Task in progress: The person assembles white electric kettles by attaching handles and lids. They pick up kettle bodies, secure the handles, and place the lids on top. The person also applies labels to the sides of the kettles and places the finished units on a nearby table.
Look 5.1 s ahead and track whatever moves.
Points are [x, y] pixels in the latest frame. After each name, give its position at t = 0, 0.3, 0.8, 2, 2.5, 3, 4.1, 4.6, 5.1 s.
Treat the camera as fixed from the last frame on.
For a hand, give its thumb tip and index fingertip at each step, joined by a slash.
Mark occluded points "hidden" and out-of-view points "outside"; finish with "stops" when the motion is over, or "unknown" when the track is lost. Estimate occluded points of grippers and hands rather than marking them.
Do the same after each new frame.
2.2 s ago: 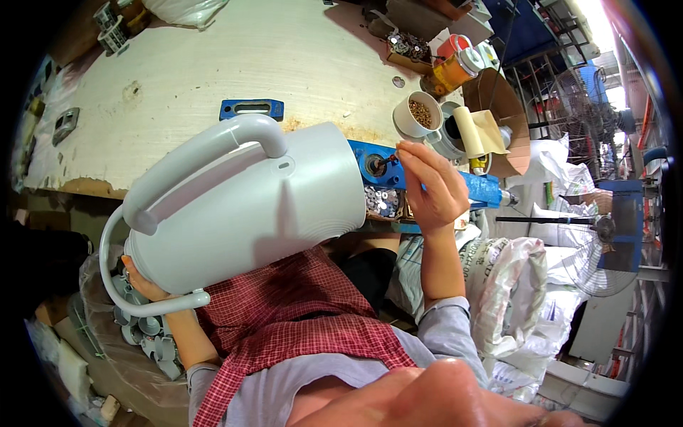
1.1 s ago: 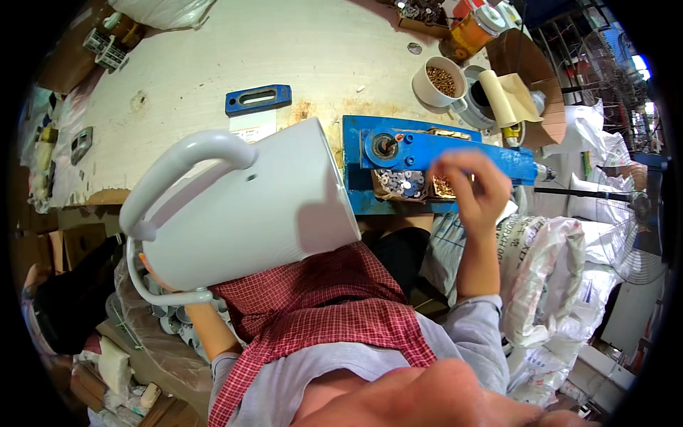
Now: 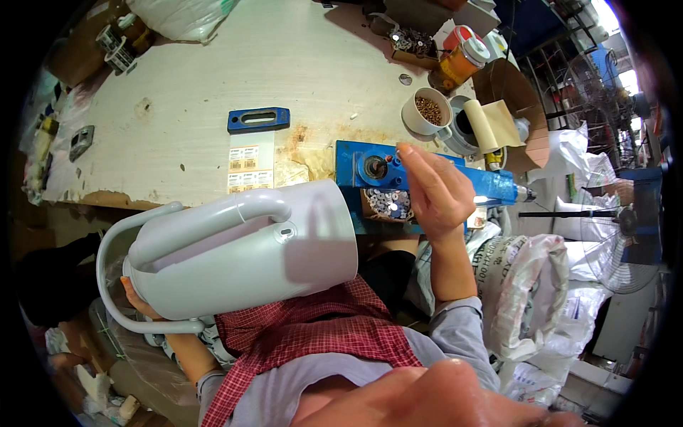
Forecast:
white plastic kettle body: [248, 252] [251, 250] [316, 188] [307, 193] [307, 189] [310, 191] [218, 164] [253, 242] [282, 249]
round grey kettle bottom lid: hidden hidden hidden hidden hidden hidden hidden [479, 371] [408, 282]
left hand: [122, 278]/[136, 246] [123, 274]/[137, 245] [155, 214]/[184, 192] [172, 196]/[200, 211] [171, 190]/[199, 191] [165, 188]/[193, 187] [176, 187]/[194, 184] [186, 214]/[203, 204] [175, 267]/[186, 247]
right hand: [410, 161]/[408, 147] [407, 164]/[400, 145] [421, 220]/[433, 210] [388, 156]/[382, 118] [396, 152]/[393, 111] [390, 153]/[388, 110] [453, 329]/[459, 323] [471, 367]/[484, 360] [388, 322]/[426, 286]

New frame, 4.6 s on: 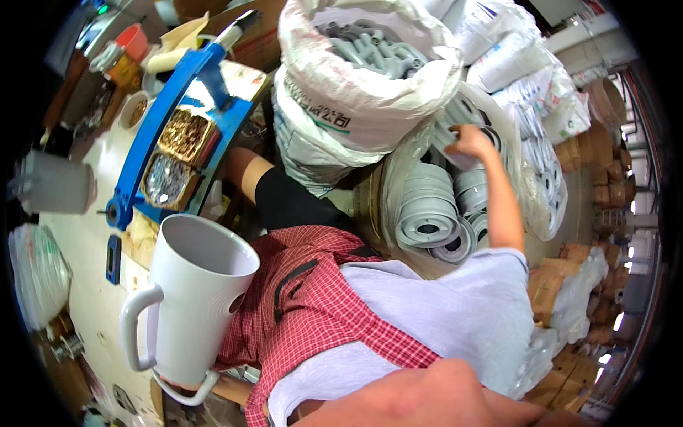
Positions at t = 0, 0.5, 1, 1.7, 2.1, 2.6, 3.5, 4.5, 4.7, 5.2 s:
white plastic kettle body: [194, 304] [209, 280] [228, 300] [219, 357] [226, 345] [225, 343] [212, 343] [219, 305] stops
round grey kettle bottom lid: [461, 144] [203, 206] [202, 259] [191, 266] [213, 234] [215, 237] [286, 289] [307, 266] stops
small barcode label: hidden hidden hidden hidden hidden hidden [139, 265] [260, 312] [253, 312] [254, 313]
left hand: [151, 344]/[152, 328] [187, 373]/[180, 356] [196, 383]/[192, 368] outside outside/[222, 419] outside/[224, 418] [152, 387]/[165, 386] [143, 353]/[147, 343] stops
right hand: [448, 151]/[452, 131] [228, 256]/[182, 213] [261, 314]/[209, 306] [170, 289]/[171, 281] [121, 260]/[126, 250] [138, 299]/[138, 286] [133, 260]/[129, 256] [247, 308]/[232, 305] [239, 308]/[224, 305] [241, 308]/[226, 305]

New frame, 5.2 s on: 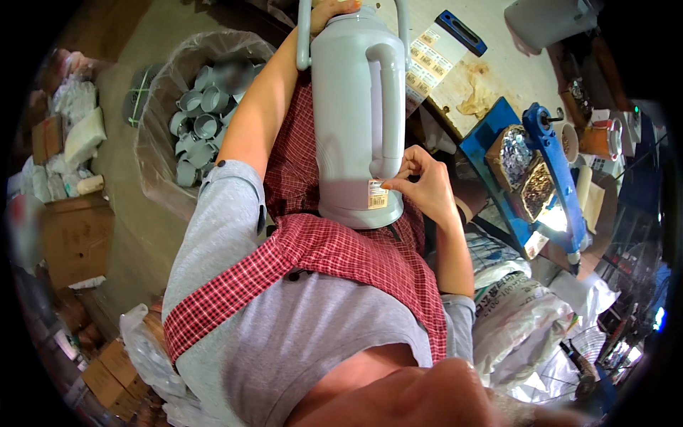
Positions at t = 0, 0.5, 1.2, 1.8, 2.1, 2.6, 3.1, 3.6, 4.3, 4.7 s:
white plastic kettle body: [359, 115] [327, 106] outside outside stops
white plastic kettle body: [547, 21] [547, 21] [542, 1] [406, 84] [378, 132] [399, 133] [395, 122] [372, 92] [372, 76] [380, 73]
round grey kettle bottom lid: [361, 219] [351, 208] outside outside stops
small barcode label: [378, 194] [367, 183] hidden hidden hidden hidden hidden hidden hidden hidden
left hand: [356, 4]/[365, 17] outside/[322, 4] unknown
right hand: [389, 183]/[398, 166] [386, 166]/[385, 160] unknown

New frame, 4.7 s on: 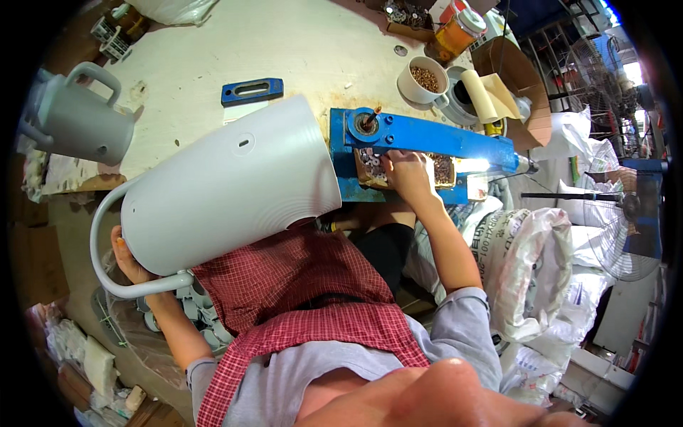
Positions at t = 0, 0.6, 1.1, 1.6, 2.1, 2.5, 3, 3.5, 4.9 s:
white plastic kettle body: [233, 190] [245, 192] [322, 138] [404, 134] [411, 135] [396, 132] [376, 124] [388, 132] [390, 134]
grey plastic side handle: hidden hidden hidden hidden hidden hidden [527, 240] [546, 257] [413, 105]
left hand: [119, 240]/[124, 223] [127, 239]/[131, 224] [176, 170]/[174, 152] [316, 153]/[289, 117] [319, 148]/[296, 113] [281, 127]/[264, 101] [262, 125]/[239, 99] [268, 132]/[271, 125] [337, 152]/[326, 132]
right hand: [388, 161]/[389, 157] [396, 118]/[391, 105] [430, 182]/[438, 168] [487, 190]/[490, 181] [490, 192]/[493, 181] [486, 215]/[500, 202] [528, 242]/[534, 241] [541, 262]/[549, 247] [416, 123]/[408, 87]

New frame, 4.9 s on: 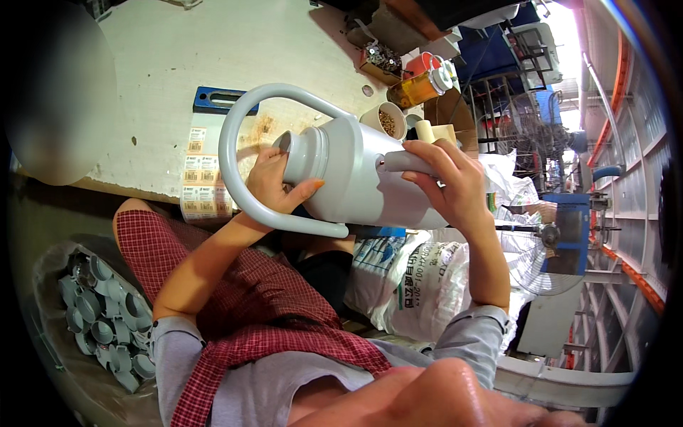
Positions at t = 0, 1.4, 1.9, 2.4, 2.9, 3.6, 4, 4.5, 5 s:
white plastic kettle body: [368, 176] [380, 185] [318, 163] [211, 211] [206, 220] [214, 212] [193, 223] [197, 213] [221, 207]
grey plastic side handle: [408, 162] [400, 151] [321, 67] [157, 133] [152, 159] [140, 135] [120, 148] [136, 146] [169, 138]
left hand: [318, 186]/[305, 163] [302, 173]/[271, 150] [157, 158]/[150, 145] [72, 252]/[67, 239] [71, 260]/[67, 246] [72, 263]/[67, 243] [71, 274]/[66, 257] [75, 266]/[71, 251] [84, 244]/[78, 229]
right hand: [405, 176]/[410, 148] [380, 166]/[402, 139] [392, 232]/[398, 223] [372, 204]/[372, 201] [380, 158]/[384, 161] [367, 158]/[368, 156] [368, 205]/[371, 192] [362, 211]/[362, 202] [381, 165]/[383, 155]

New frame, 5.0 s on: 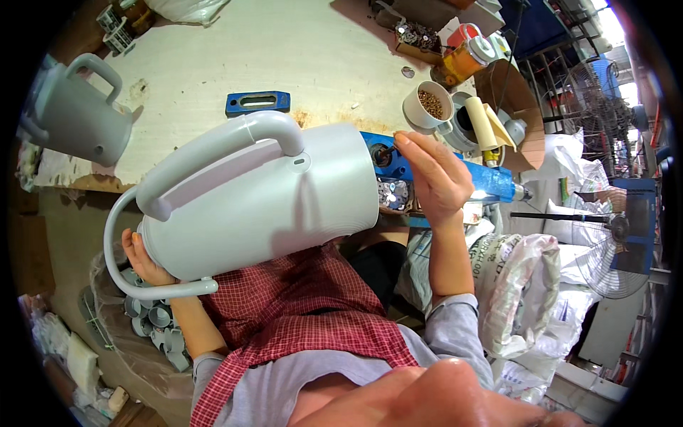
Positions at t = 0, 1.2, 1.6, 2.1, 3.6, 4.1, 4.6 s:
white plastic kettle body: [265, 203] [315, 172] [309, 177] [309, 177] [195, 188] [257, 237] [245, 251]
round grey kettle bottom lid: [120, 142] [120, 142] hidden hidden hidden [385, 212] [374, 204]
round grey kettle bottom lid: hidden hidden hidden hidden [481, 360] [402, 265] [377, 284]
grey plastic side handle: [208, 144] [306, 125] [321, 117] [315, 113] [116, 141] [190, 186] [173, 188]
left hand: [134, 240]/[129, 228] [174, 180]/[170, 171] [172, 174]/[179, 158] [171, 173]/[177, 156] [111, 231]/[101, 216] [150, 254]/[156, 238] [137, 282]/[140, 271]
right hand: [408, 149]/[405, 138] [428, 149]/[445, 106] [401, 138]/[404, 97] [397, 148]/[404, 110] [470, 357]/[486, 357] [385, 310]/[430, 271] [359, 338]/[378, 294]

